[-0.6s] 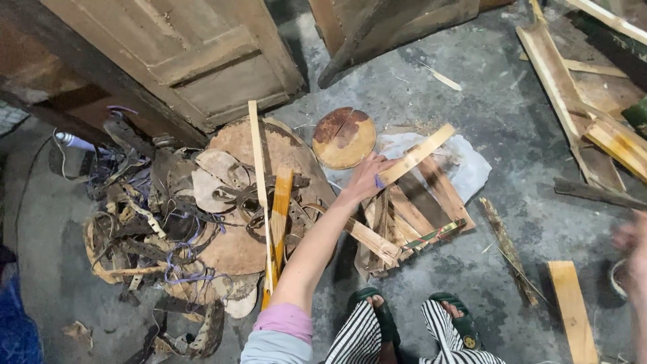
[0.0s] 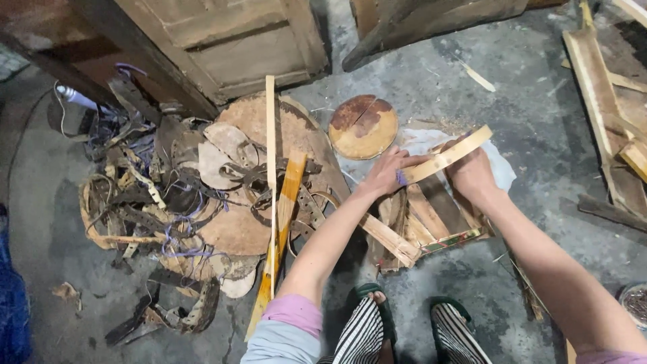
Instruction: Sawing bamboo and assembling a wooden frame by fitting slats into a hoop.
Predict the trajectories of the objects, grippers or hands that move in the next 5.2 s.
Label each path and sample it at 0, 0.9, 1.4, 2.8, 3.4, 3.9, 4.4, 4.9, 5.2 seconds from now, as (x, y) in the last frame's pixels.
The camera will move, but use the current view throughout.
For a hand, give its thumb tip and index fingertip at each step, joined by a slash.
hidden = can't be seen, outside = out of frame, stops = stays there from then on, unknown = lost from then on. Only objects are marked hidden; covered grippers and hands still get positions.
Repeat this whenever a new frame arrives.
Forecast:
left hand: (415, 177)/(429, 158) (422, 177)/(429, 159) (413, 187)/(418, 166) (418, 178)/(436, 153) (429, 158)/(429, 150) (434, 162)/(434, 153) stops
right hand: (449, 160)/(444, 153) (431, 157)/(433, 144) (435, 156)/(442, 152) (429, 160)/(434, 158) (435, 162)/(435, 153) (438, 163)/(440, 136) (439, 163)/(439, 142) (435, 163)/(438, 162) (445, 162)/(446, 168)

